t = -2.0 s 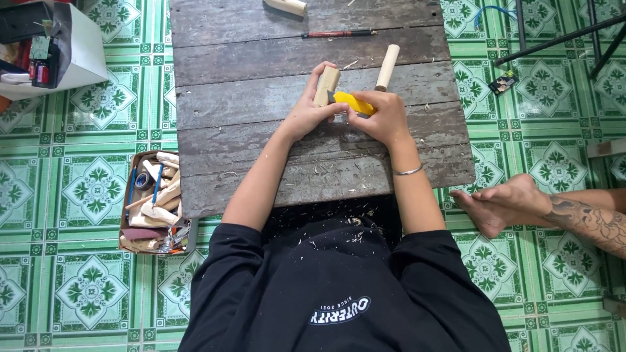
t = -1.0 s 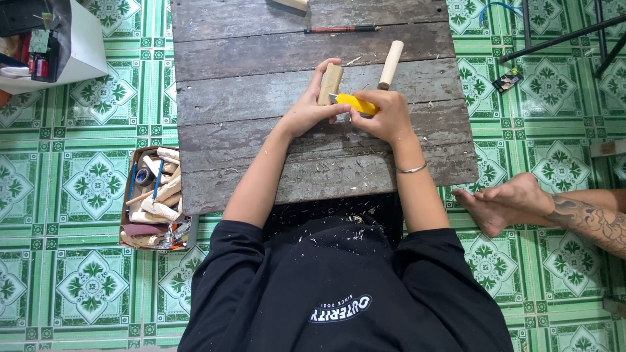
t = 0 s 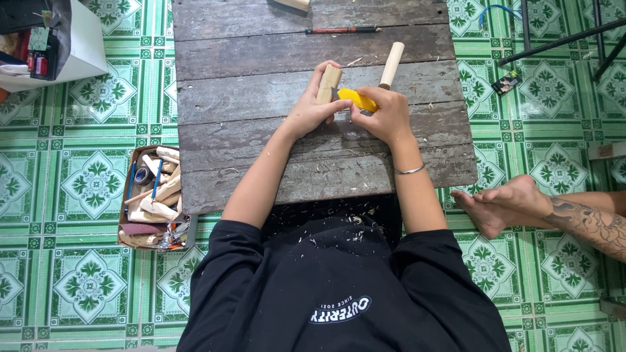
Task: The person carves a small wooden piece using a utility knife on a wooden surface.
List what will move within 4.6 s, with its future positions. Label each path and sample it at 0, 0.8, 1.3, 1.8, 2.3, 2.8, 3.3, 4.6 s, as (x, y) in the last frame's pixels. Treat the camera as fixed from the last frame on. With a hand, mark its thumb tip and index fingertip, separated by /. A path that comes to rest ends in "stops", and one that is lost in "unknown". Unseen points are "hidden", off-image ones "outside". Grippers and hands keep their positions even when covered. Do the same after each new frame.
left hand: (348, 107)/(337, 63) (350, 100)/(329, 54) (346, 106)/(337, 63) (347, 95)/(339, 71) (351, 101)/(341, 73) (349, 108)/(338, 67) (347, 95)/(339, 71) (352, 94)/(340, 67)

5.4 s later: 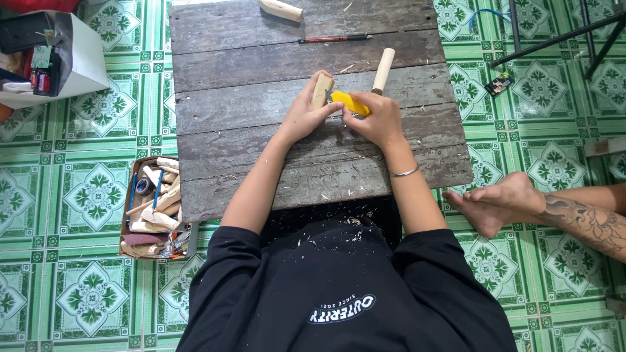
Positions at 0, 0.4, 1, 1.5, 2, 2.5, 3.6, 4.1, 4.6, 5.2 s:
left hand: (345, 106)/(332, 76) (343, 102)/(323, 67) (344, 103)/(331, 75) (345, 102)/(330, 68) (347, 98)/(332, 75) stops
right hand: (343, 109)/(350, 96) (349, 98)/(354, 90) (341, 109)/(348, 95) stops

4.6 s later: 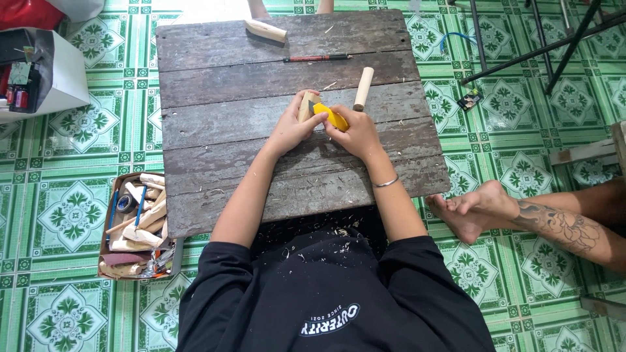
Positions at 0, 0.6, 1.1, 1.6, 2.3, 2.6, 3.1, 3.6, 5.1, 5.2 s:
small wooden block: (307, 107) (308, 105) (313, 100) stops
yellow utility knife: (330, 116) (332, 116) (334, 112) (343, 111) stops
left hand: (327, 116)/(319, 94) (328, 115)/(317, 92) (336, 112)/(322, 84) (342, 113)/(328, 79) (340, 109)/(327, 82) (337, 109)/(325, 78) (340, 109)/(328, 83) (339, 108)/(324, 77) (340, 111)/(326, 86) (341, 111)/(328, 87)
right hand: (326, 124)/(330, 112) (327, 123)/(329, 110) (332, 121)/(334, 107) (341, 119)/(341, 106) stops

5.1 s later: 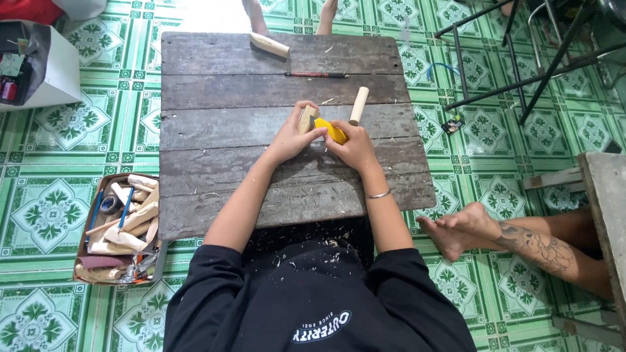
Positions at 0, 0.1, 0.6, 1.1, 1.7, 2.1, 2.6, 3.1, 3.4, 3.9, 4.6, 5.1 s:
left hand: (328, 131)/(315, 108) (330, 131)/(318, 109) (329, 133)/(317, 107) (328, 125)/(315, 106) (327, 123)/(314, 106) (325, 130)/(314, 103) (323, 128)/(312, 105) (320, 127)/(309, 103) (323, 127)/(308, 96) (319, 128)/(309, 95) stops
right hand: (327, 137)/(329, 125) (328, 136)/(328, 124) (327, 138)/(329, 125) (324, 132)/(328, 119) (326, 131)/(327, 119) (324, 138)/(326, 125) (323, 135)/(325, 122) (322, 136)/(322, 124) (322, 135)/(325, 122) (318, 137)/(319, 124) (318, 135)/(321, 122) (315, 132)/(320, 121)

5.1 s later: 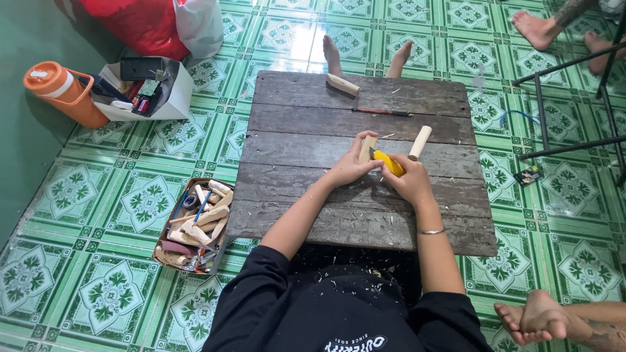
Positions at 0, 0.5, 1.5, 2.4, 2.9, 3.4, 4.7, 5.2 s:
left hand: (382, 163)/(376, 132) (382, 163)/(373, 133) (380, 167)/(372, 144) (379, 168)/(372, 143) (380, 167)/(373, 137) (365, 135)/(378, 132) (381, 169)/(378, 138) (378, 168)/(371, 132)

